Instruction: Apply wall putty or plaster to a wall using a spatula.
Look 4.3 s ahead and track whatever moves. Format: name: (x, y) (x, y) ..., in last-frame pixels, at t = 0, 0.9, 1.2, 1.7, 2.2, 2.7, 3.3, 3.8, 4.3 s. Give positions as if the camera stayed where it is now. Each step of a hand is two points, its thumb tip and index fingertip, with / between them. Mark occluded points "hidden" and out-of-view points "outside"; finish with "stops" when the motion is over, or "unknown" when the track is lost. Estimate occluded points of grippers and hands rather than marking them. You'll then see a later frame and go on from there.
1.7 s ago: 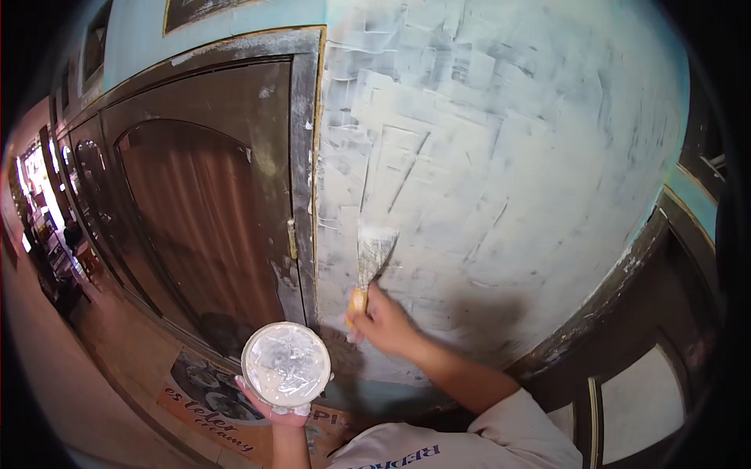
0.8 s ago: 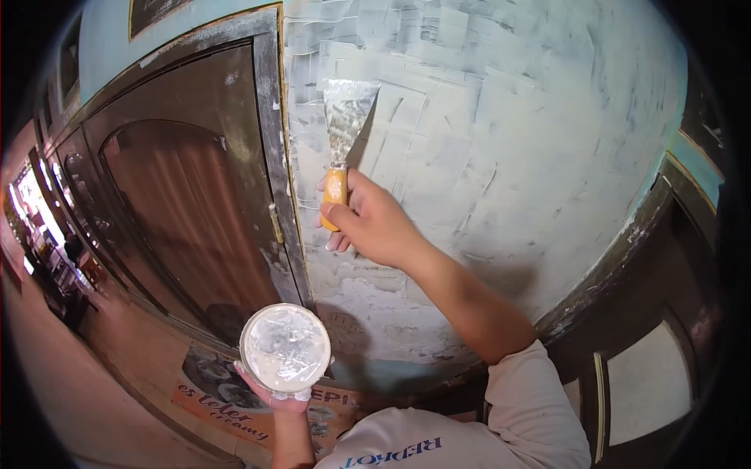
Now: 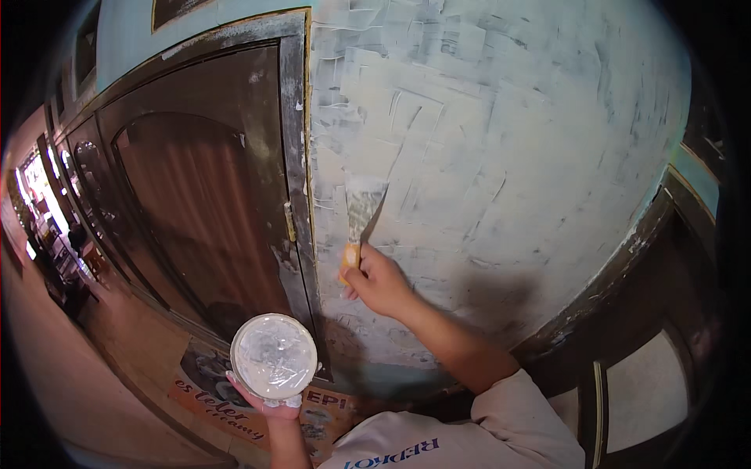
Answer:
putty knife with yellow handle: (357, 231) (379, 335) (422, 211) (443, 45) (380, 316) outside (412, 298) (542, 1) (507, 75)
round white putty container: (273, 356) (289, 345) (306, 336) (296, 347) (282, 345) (295, 337) (289, 341) (304, 329) (306, 325)
left hand: (228, 376)/(248, 339) (247, 361)/(264, 329) (254, 349)/(279, 317) (243, 366)/(267, 330) (234, 367)/(249, 332) (242, 352)/(269, 318) (239, 358)/(264, 324) (253, 345)/(272, 310) (260, 334)/(278, 304)
right hand: (345, 270)/(342, 258) (377, 358)/(372, 350) (411, 258)/(404, 240) (425, 85)/(415, 96) (374, 341)/(376, 338) outside/(479, 3) (401, 328)/(398, 329) outside/(512, 4) (503, 109)/(477, 120)

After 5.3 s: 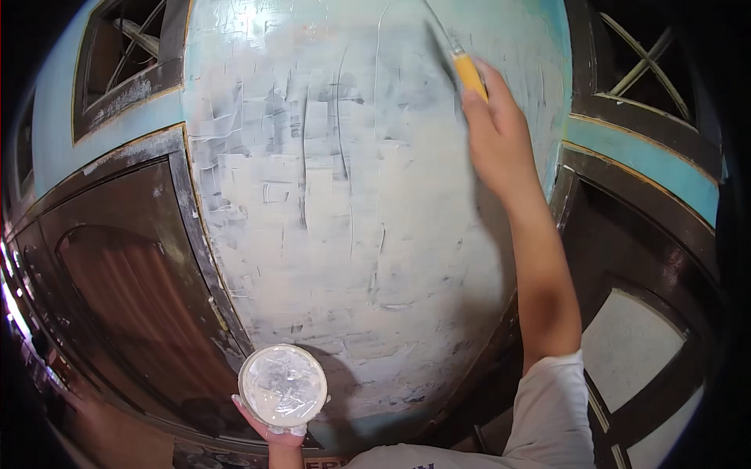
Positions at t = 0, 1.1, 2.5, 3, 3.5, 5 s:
putty knife with yellow handle: (455, 49) (392, 310) (357, 72) (376, 342) (373, 374) (366, 342)
round white putty container: hidden (279, 388) (276, 394) (265, 404) (321, 377) (326, 372)
right hand: (471, 95)/(472, 65) (391, 332)/(403, 317) (365, 125)/(372, 85) (390, 367)/(390, 349) (404, 382)/(391, 368) (398, 347)/(383, 333)

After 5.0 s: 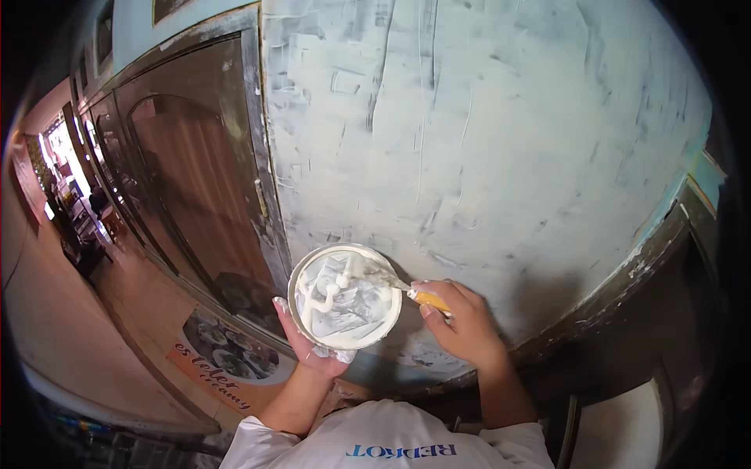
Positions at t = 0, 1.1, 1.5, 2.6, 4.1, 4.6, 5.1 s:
putty knife with yellow handle: (397, 285) (442, 123) (472, 121) (476, 59) (507, 23) outside outside
round white putty container: (344, 297) (324, 270) (322, 283) (322, 293) (325, 300) (323, 301) (309, 308)
left hand: (275, 300)/(324, 269) (251, 263)/(307, 235) (259, 269)/(310, 249) (264, 276)/(316, 261) (268, 282)/(318, 266) (264, 285)/(311, 269) (252, 295)/(297, 276)
right hand: (427, 307)/(419, 284) (497, 165)/(463, 132) (515, 158)/(488, 127) (533, 94)/(499, 63) (556, 65)/(525, 25) (540, 18)/outside (436, 38)/(418, 25)

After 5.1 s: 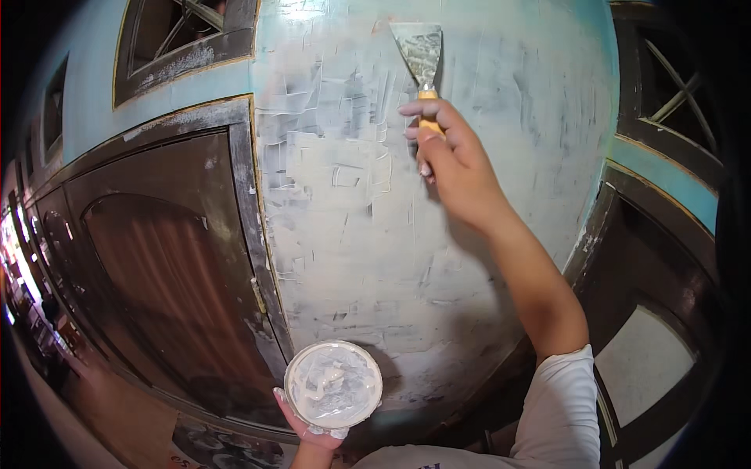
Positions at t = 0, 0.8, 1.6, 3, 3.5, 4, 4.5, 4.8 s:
putty knife with yellow handle: (425, 82) (387, 224) (385, 350) (415, 318) (435, 235) (426, 261) (418, 280) (414, 303)
round white putty container: (333, 385) (321, 397) (297, 412) (315, 398) stops
left hand: (274, 391)/(310, 360) (264, 407)/(294, 374) (303, 439)/(252, 414) (307, 425)/(273, 395) (318, 434)/(279, 402) (273, 409)/(286, 381) (263, 418)/(292, 382) (272, 424)/(284, 385)
right hand: (420, 133)/(402, 121) (381, 280)/(367, 259) (380, 376)/(369, 368) (411, 347)/(401, 338) (429, 279)/(417, 270) (422, 303)/(411, 296) (418, 318)/(405, 314) (413, 335)/(401, 329)

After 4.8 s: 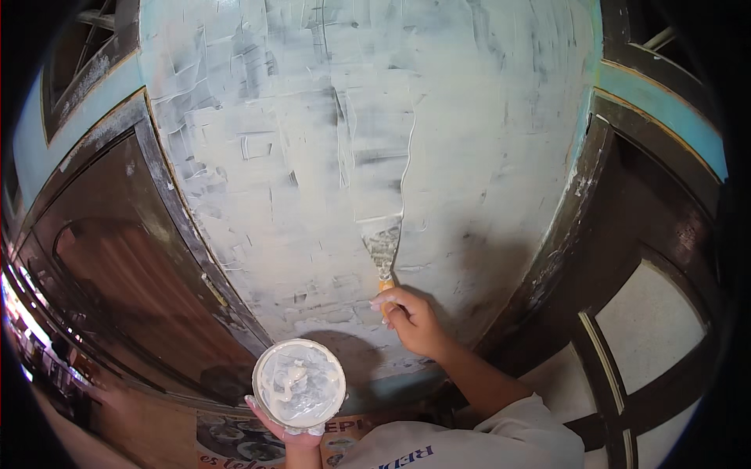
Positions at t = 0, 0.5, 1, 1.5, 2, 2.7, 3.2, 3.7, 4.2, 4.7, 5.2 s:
putty knife with yellow handle: (384, 270) (387, 321) (411, 176) (403, 315) (336, 119) (397, 172) (405, 118) (397, 109) (456, 81) (445, 34) outside
round white putty container: (299, 383) (302, 388) (314, 383) (307, 386) (305, 386) (297, 384) (306, 375) (314, 367) (309, 363) (317, 361) (312, 365)
left hand: (257, 420)/(262, 377) (251, 409)/(269, 375) (263, 407)/(279, 367) (272, 423)/(258, 382) (251, 404)/(277, 366) (243, 416)/(265, 373) (255, 390)/(276, 354) (260, 382)/(286, 345) (253, 377)/(286, 338) (264, 377)/(284, 340) (259, 378)/(282, 343)
right hand: (387, 306)/(373, 301) (386, 346)/(380, 341) (407, 243)/(396, 235) (401, 349)/(392, 345) (345, 197)/(328, 192) (428, 227)/(418, 182) (452, 129)/(444, 106) (457, 118)/(448, 96) (494, 92)/(487, 71) (481, 41)/(475, 25) (510, 3)/outside

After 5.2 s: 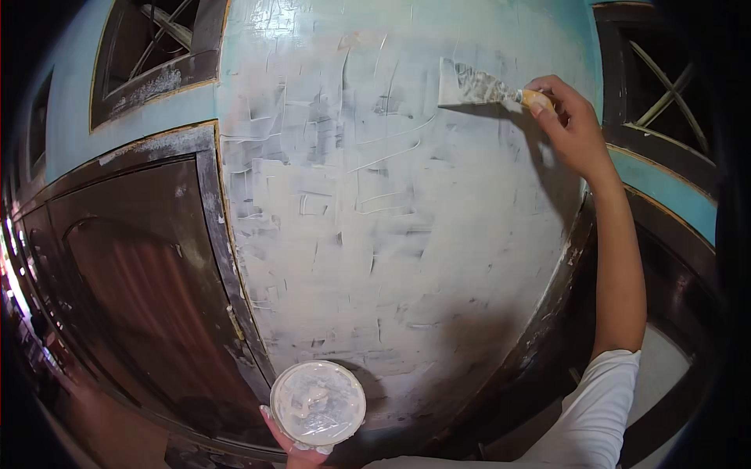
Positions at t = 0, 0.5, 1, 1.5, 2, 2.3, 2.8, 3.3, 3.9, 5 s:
putty knife with yellow handle: (505, 94) (495, 58) (472, 69) (431, 50) (521, 43) (448, 128) (466, 119) (462, 331) (388, 402) (371, 400)
round white putty container: (318, 403) (319, 405) (320, 406) (322, 407) (318, 412) (340, 403) (333, 404) (317, 404) (317, 418) (335, 423)
right hand: (529, 104)/(525, 95) (519, 68)/(515, 56) (501, 74)/(495, 63) (476, 52)/(469, 41) (553, 67)/(546, 54) (492, 136)/(487, 118) (509, 128)/(506, 112) (484, 335)/(479, 313) (412, 398)/(399, 395) (395, 402)/(383, 392)

